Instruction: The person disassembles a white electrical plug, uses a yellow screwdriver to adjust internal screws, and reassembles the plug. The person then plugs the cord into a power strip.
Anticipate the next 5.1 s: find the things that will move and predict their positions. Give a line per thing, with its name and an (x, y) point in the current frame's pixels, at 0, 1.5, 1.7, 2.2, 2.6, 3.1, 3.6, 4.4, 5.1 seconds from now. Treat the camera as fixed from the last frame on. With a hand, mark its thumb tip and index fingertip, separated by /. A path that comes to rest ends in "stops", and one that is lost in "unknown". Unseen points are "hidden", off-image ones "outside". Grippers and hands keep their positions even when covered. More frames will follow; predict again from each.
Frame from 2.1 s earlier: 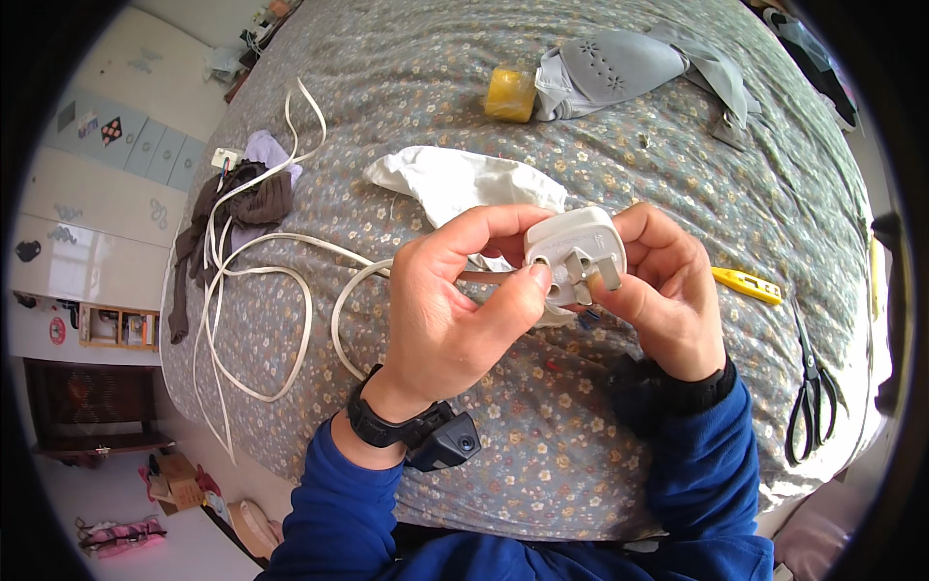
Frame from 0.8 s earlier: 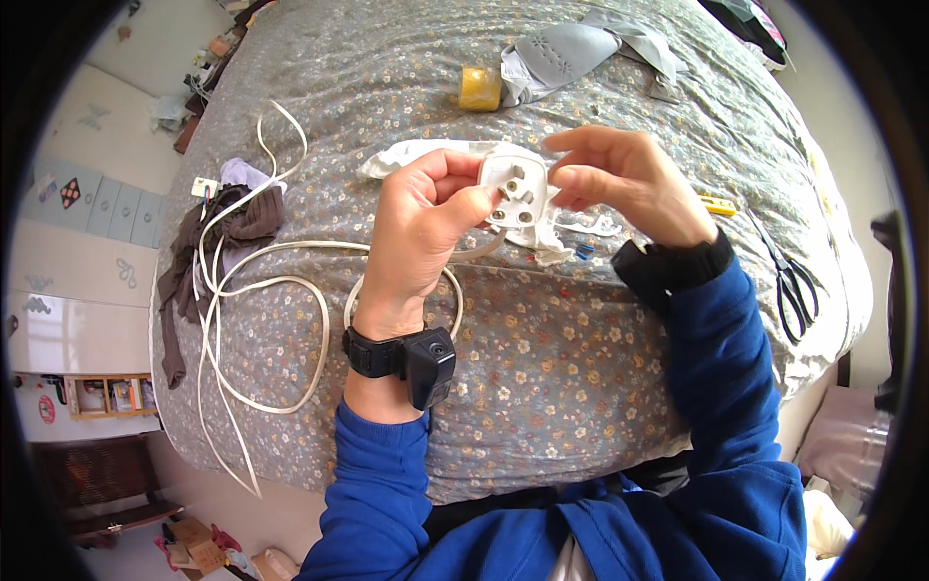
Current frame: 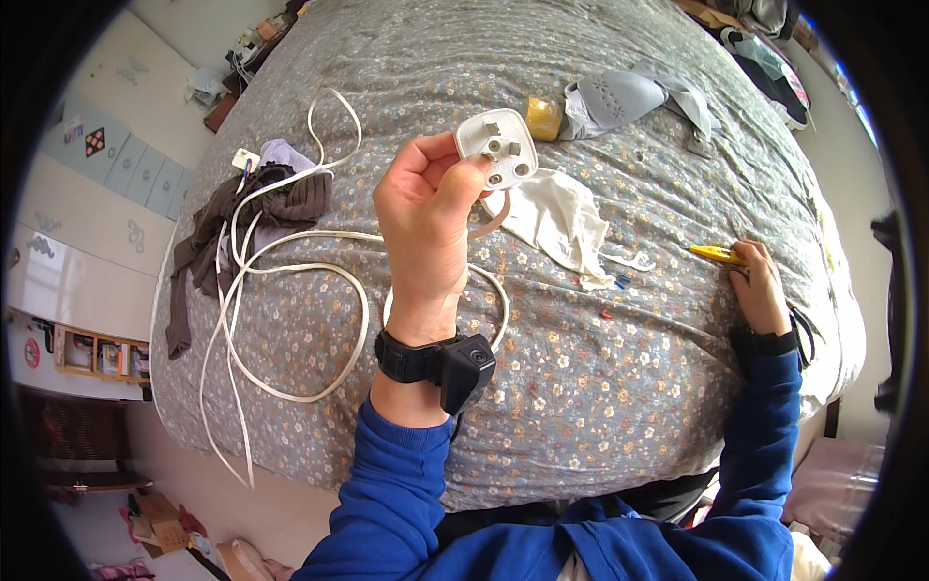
white three-pin plug with cord: (496, 150) (501, 150) (501, 150) (494, 149) (492, 148) (465, 140) stops
yellow screwdriver: (718, 254) (593, 274) (594, 275) (591, 268) (640, 273) (628, 276) (638, 256) (627, 253) (683, 282)
left hand: (477, 156)/(471, 135) (487, 162)/(474, 136) (486, 161)/(473, 135) (482, 162)/(465, 134) (477, 165)/(458, 138) (457, 168)/(423, 134) (459, 166)/(427, 135) (460, 175)/(433, 139) (442, 169)/(433, 139)
right hand: (734, 272)/(734, 246) (637, 305)/(643, 250) (636, 303)/(641, 245) (609, 311)/(587, 249) (598, 284)/(568, 224) (582, 263)/(543, 244) (584, 273)/(597, 243) (586, 271)/(592, 245) (617, 267)/(608, 235)

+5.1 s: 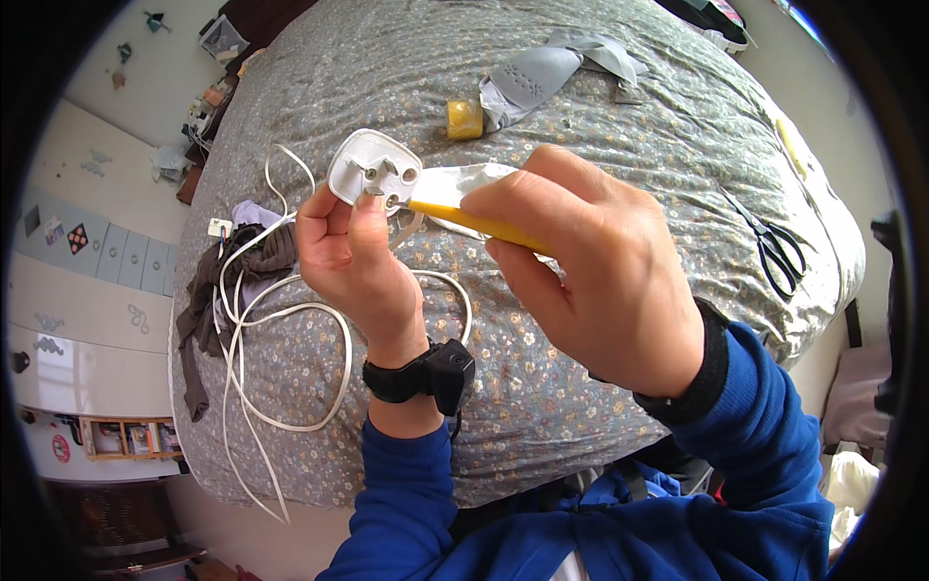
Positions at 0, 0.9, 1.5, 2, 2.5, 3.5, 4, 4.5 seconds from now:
yellow screwdriver: (483, 227) (444, 215) (436, 216) (471, 222) (475, 254) (494, 206) (492, 202) (465, 228)
left hand: (355, 198)/(345, 174) (360, 201)/(346, 172) (371, 196)/(341, 177) (358, 205)/(325, 185) (340, 205)/(324, 183) (343, 206)/(333, 176) (356, 205)/(338, 179) (363, 198)/(342, 178)
right hand: (519, 235)/(493, 209) (517, 244)/(475, 214) (485, 261)/(475, 228) (468, 234)/(477, 236) (465, 267)/(459, 203) (505, 217)/(499, 195) (506, 210)/(492, 186) (507, 245)/(479, 214)

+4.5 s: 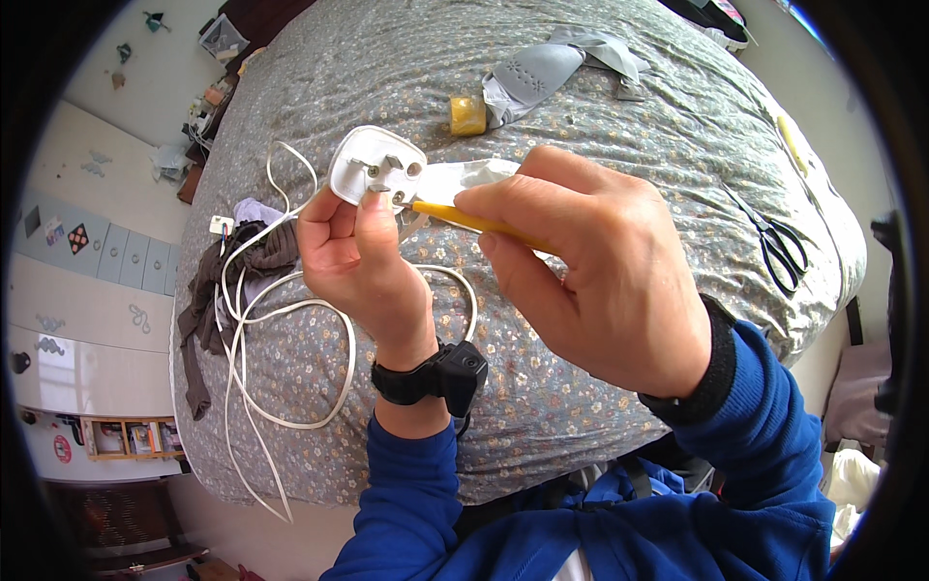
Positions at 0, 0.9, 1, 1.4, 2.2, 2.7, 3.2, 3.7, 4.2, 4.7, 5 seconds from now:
white three-pin plug with cord: (377, 167) (377, 167) (377, 167) (371, 169) (507, 180) (519, 176) (538, 181) (528, 177) (537, 179) (527, 173) (542, 163)
yellow screwdriver: (473, 221) (457, 213) (448, 208) (493, 246) (538, 176) (560, 164) (574, 151) (575, 158) (588, 152) (584, 158) (594, 148)
small metal screw: (399, 196) (400, 196) (400, 196) (435, 197) (492, 199) (497, 190) (512, 191) (500, 184) (508, 185) (508, 185) (533, 179)
left hand: (369, 192)/(347, 172) (369, 192)/(343, 173) (370, 192)/(344, 174) (360, 203)/(337, 177) (483, 179)/(474, 159) (538, 210)/(494, 152) (560, 215)/(509, 155) (548, 207)/(505, 159) (549, 210)/(508, 165) (540, 212)/(502, 154) (534, 209)/(498, 160)
right hand: (515, 238)/(487, 207) (515, 236)/(490, 208) (512, 238)/(489, 211) (495, 220)/(466, 234) (530, 190)/(499, 182) (551, 184)/(508, 160) (569, 199)/(516, 144) (561, 197)/(515, 154) (561, 200)/(518, 154) (566, 181)/(525, 149) (569, 156)/(541, 140)

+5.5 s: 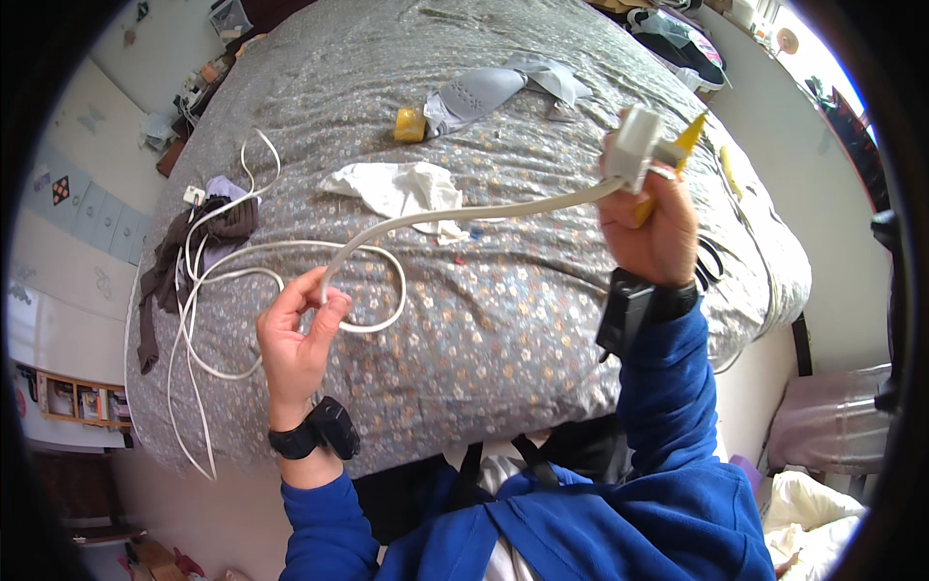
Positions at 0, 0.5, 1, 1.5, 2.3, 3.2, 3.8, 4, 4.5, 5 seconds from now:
white three-pin plug with cord: (636, 148) (840, 346) (479, 327) (394, 204) (391, 219) (340, 226) stops
yellow screwdriver: (675, 160) (867, 352) (519, 288) (438, 162) (419, 176) (433, 183) (395, 235) (392, 238) (392, 240) (402, 247)
small metal screw: hidden hidden hidden (390, 220) (389, 238) (338, 244) (342, 245) stops
left hand: (342, 300)/(333, 269) (534, 543)/(547, 526) (465, 529)/(459, 509) (353, 198)/(386, 195) (348, 197)/(399, 190) (299, 207)/(347, 184) (289, 213)/(343, 187) (289, 213)/(344, 188) stops
right hand: (659, 157)/(635, 138) (839, 370)/(829, 303) (488, 310)/(480, 305) (406, 179)/(405, 187) (397, 199)/(388, 194) (441, 195)/(430, 181) (417, 240)/(401, 226) (414, 242)/(397, 228) (414, 246)/(396, 229) (414, 253)/(402, 231)

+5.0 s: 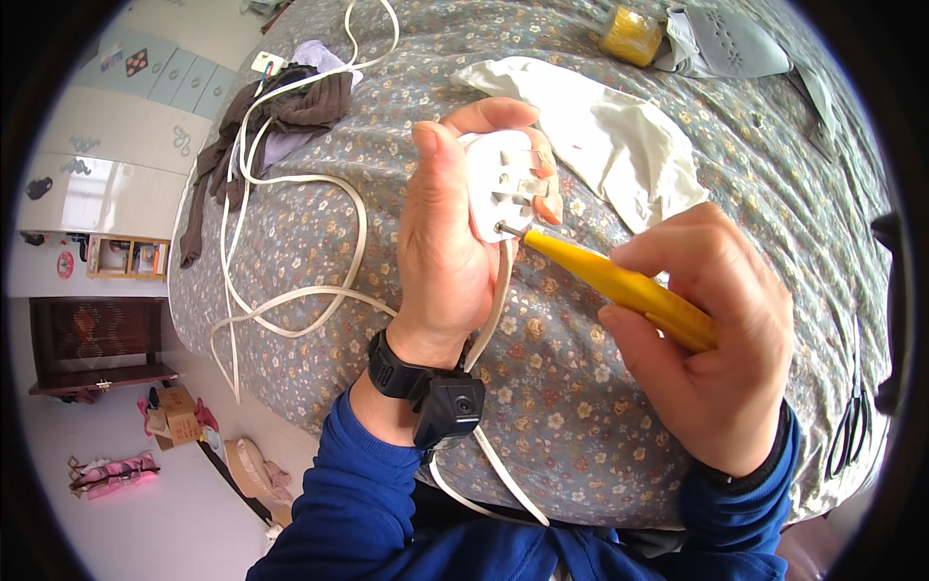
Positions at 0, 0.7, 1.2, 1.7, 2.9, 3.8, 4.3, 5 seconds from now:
white three-pin plug with cord: (499, 184) (506, 188) (507, 188) (506, 188) (505, 189) (508, 190) (515, 196) (546, 202)
yellow screwdriver: (617, 285) (609, 292) (604, 283) (595, 275) (583, 273) (591, 292) (674, 228) (613, 256)
small metal screw: (501, 227) (507, 230) (507, 231) (506, 231) (505, 232) (506, 236) (525, 243) hidden
left hand: (389, 133)/(521, 114) (393, 137)/(525, 118) (393, 137)/(523, 120) (396, 137)/(525, 121) (393, 137)/(524, 124) (391, 140)/(526, 126) (440, 165)/(525, 117) (530, 195)/(552, 129)
right hand: (630, 303)/(633, 261) (621, 315)/(633, 281) (611, 309)/(622, 267) (616, 306)/(626, 272) (611, 308)/(617, 275) (590, 319)/(605, 284) (612, 266)/(623, 258) (598, 235)/(550, 225)

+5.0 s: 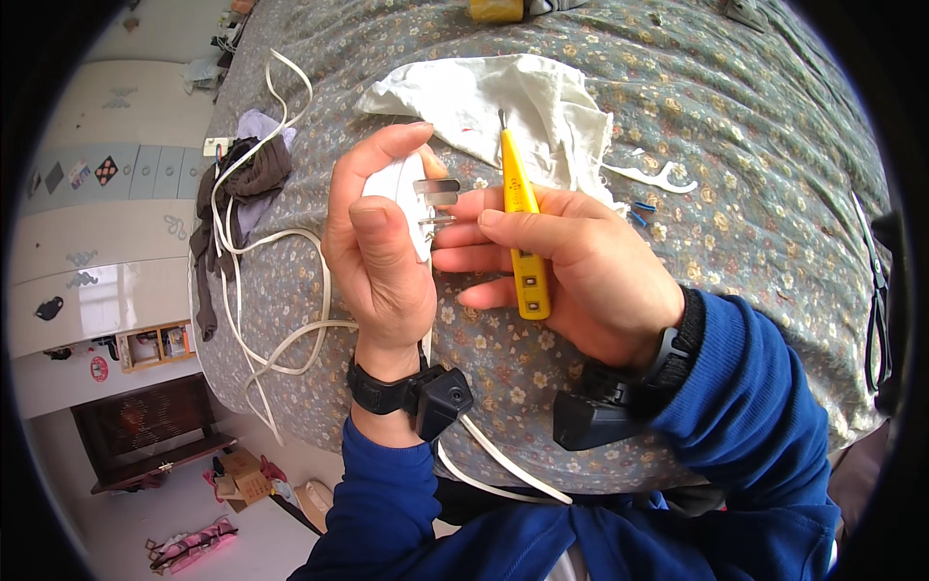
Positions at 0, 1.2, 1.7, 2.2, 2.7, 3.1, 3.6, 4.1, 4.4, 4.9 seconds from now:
white three-pin plug with cord: (405, 205) (428, 210) (429, 209) (426, 210) (382, 204) (393, 208) (396, 215) stops
yellow screwdriver: (523, 221) (524, 217) (531, 200) (539, 202) (556, 188) (544, 194) (542, 194) (531, 196) stops
small metal screw: hidden hidden hidden hidden (454, 228) (444, 236) (444, 238) (446, 241) (445, 244) (443, 251)
left hand: (350, 217)/(411, 132) (391, 235)/(441, 136) (367, 224)/(442, 129) (354, 224)/(441, 126) (266, 195)/(382, 121) (274, 194)/(397, 121) (275, 199)/(408, 125) (275, 206)/(413, 131) stops
right hand: (491, 208)/(456, 213) (451, 258)/(462, 251) (463, 259)/(478, 248) (463, 258)/(480, 251) (465, 241)/(481, 236) (456, 246)/(471, 249) (460, 252)/(474, 255) (455, 245)/(470, 253) (451, 246)/(467, 251) (454, 262)/(471, 266)

